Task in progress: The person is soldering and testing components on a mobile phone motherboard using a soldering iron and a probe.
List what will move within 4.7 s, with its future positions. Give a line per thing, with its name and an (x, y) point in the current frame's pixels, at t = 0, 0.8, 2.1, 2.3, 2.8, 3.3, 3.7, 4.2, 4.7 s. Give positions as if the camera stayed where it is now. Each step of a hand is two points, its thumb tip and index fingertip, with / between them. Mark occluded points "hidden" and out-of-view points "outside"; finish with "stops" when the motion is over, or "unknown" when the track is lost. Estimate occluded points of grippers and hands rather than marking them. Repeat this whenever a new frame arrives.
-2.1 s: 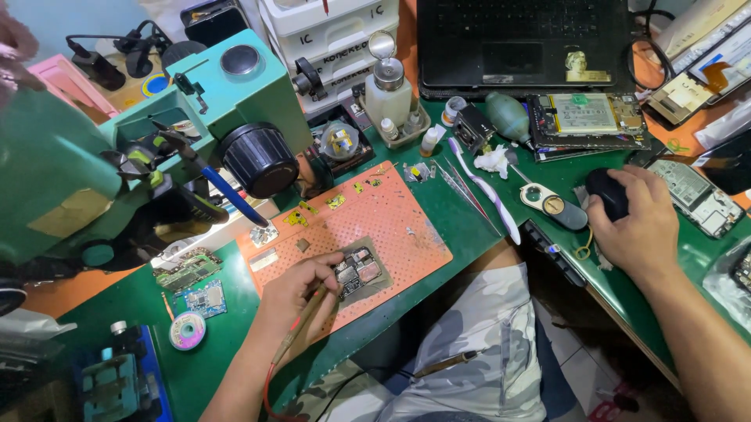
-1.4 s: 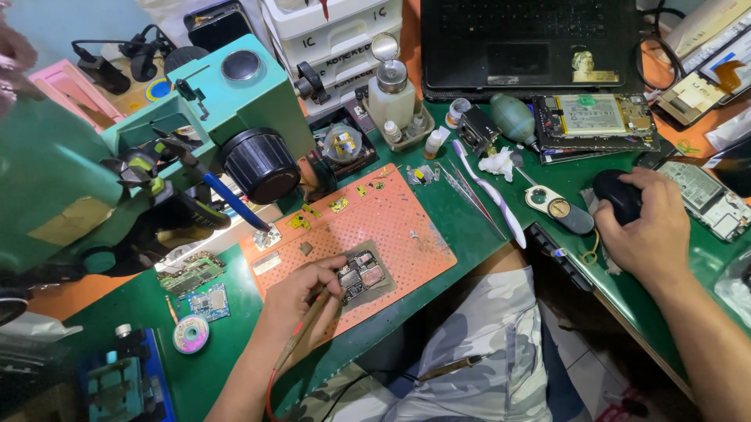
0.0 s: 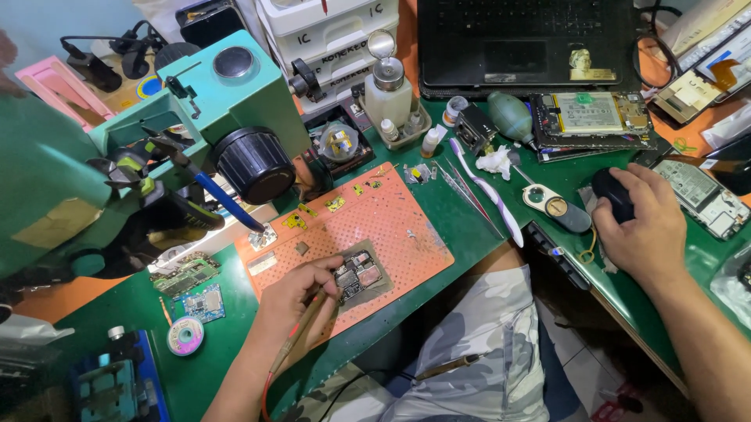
right hand: (604, 201)/(615, 173) (606, 199)/(614, 174) (604, 203)/(626, 161) (604, 203)/(624, 163) (601, 203)/(608, 178) (609, 201)/(616, 180) (612, 201)/(617, 179) stops

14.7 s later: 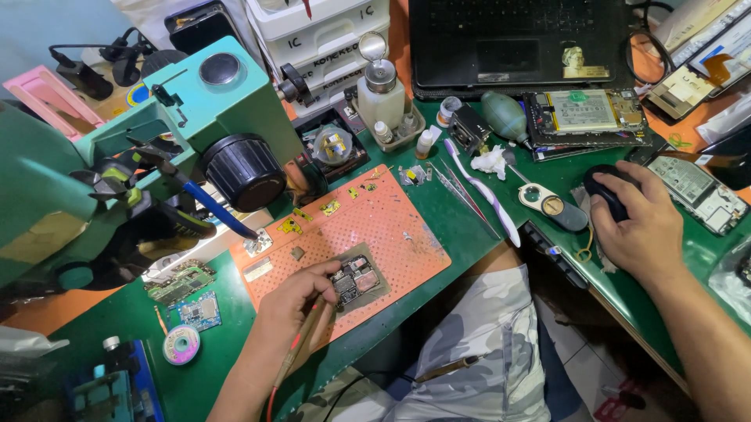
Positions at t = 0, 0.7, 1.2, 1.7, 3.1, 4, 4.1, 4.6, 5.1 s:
test probe with red lead: (298, 334) (298, 334) (304, 335) (310, 338) (303, 339) (305, 328) (307, 323) (310, 327) (307, 318)
test probe with black lead: (447, 368) (447, 368) (447, 368) (447, 368) (447, 368) (447, 368) (447, 368) (442, 368) (488, 345)
left hand: (319, 312)/(336, 304) (320, 311)/(336, 304) (320, 301)/(333, 295) (324, 313)/(331, 306) (329, 309)/(340, 299) (322, 302)/(339, 297) (323, 301)/(341, 296) (326, 302)/(340, 294) (323, 291)/(329, 291)

